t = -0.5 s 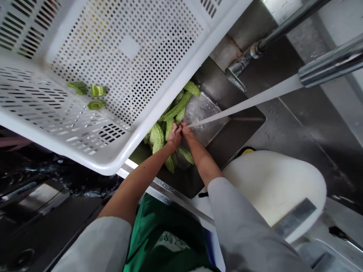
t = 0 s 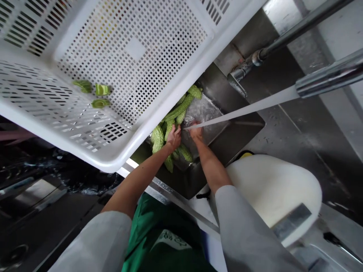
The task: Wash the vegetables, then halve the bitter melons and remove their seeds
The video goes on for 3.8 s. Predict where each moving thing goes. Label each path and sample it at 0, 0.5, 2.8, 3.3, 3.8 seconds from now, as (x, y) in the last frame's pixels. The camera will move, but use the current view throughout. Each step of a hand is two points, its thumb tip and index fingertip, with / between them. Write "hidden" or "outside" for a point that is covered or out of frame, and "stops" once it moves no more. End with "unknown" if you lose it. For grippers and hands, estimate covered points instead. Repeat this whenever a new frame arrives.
pile of green bitter melons: (170, 125) (169, 126) (165, 138) (164, 135) (167, 134)

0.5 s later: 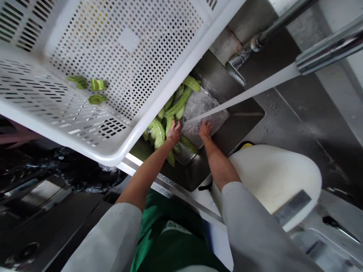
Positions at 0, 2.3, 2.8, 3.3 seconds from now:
pile of green bitter melons: (168, 121) (165, 133) (164, 130) (166, 129)
left hand: (181, 136)/(185, 132) (174, 136)/(178, 134) stops

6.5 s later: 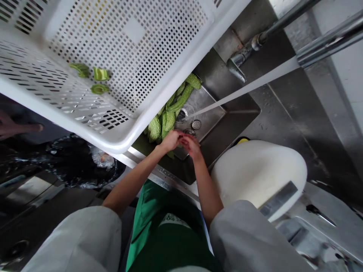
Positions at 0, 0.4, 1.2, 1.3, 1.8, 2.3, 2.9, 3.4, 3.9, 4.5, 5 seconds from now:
perforated metal drain strainer: (196, 125) (196, 125) (196, 125) (196, 125) (193, 123) (194, 124) (191, 121) (188, 123) (186, 135) (199, 119) (185, 120)
round metal drain cover: (191, 134) (187, 132) (175, 128) stops
left hand: (183, 138)/(186, 138) (145, 148)/(146, 147) (119, 194)/(122, 193) (120, 195)/(123, 195) (125, 195)/(128, 195) (129, 196)/(131, 194) (128, 196)/(131, 195) (131, 193)/(132, 192) stops
right hand: (183, 136)/(184, 135) (185, 127)/(184, 125) (187, 113)/(189, 105) (181, 121)/(181, 113) (193, 126)/(194, 119) (193, 126)/(194, 119) (190, 126)/(189, 117) (190, 129)/(186, 121) (191, 138)/(190, 135) (197, 111)/(195, 116) (188, 122)/(190, 114)

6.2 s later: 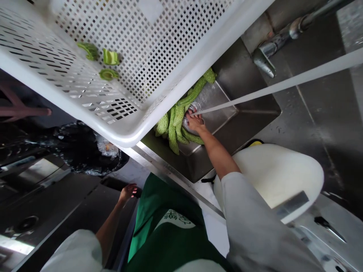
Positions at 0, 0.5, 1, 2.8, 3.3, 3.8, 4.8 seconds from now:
round metal drain cover: (197, 122) (197, 122) (197, 122) (207, 122) (205, 118) (190, 111) (191, 110)

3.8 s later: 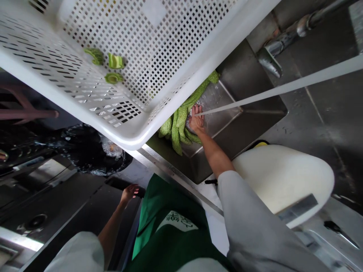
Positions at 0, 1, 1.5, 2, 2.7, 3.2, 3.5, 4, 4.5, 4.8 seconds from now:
long green bitter melon: (192, 137) (192, 137) (196, 148) (194, 180) (279, 197) (239, 184) (259, 208) (287, 241) (307, 258) (296, 242)
steel cleaver: (297, 209) (297, 209) (297, 209) (297, 209) (297, 209) (297, 209) (297, 209) (289, 212) (305, 217) (307, 207)
left hand: (137, 185)/(138, 186) (141, 182)/(140, 183) (140, 183)/(140, 184) (138, 179)/(141, 175) (205, 142)/(201, 138) (217, 130)/(207, 131) unknown
right hand: (190, 118)/(194, 107) (185, 122)/(191, 111) (185, 135)/(187, 129) (192, 142)/(189, 149) (261, 78)/(253, 88) (236, 87)/(233, 95) unknown

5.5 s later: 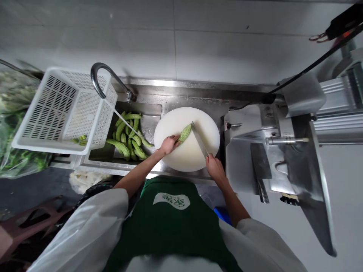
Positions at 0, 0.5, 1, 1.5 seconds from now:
long green bitter melon: (181, 138) (172, 142) (173, 141) (169, 144)
steel cleaver: (200, 141) (201, 143) (206, 159) (212, 161)
left hand: (181, 143)/(181, 137) (175, 144)/(179, 136) (185, 136)/(186, 129) (196, 133)/(197, 132)
right hand: (207, 158)/(207, 159) (210, 160)/(211, 161) (218, 180)/(218, 182) (218, 182)/(218, 185)

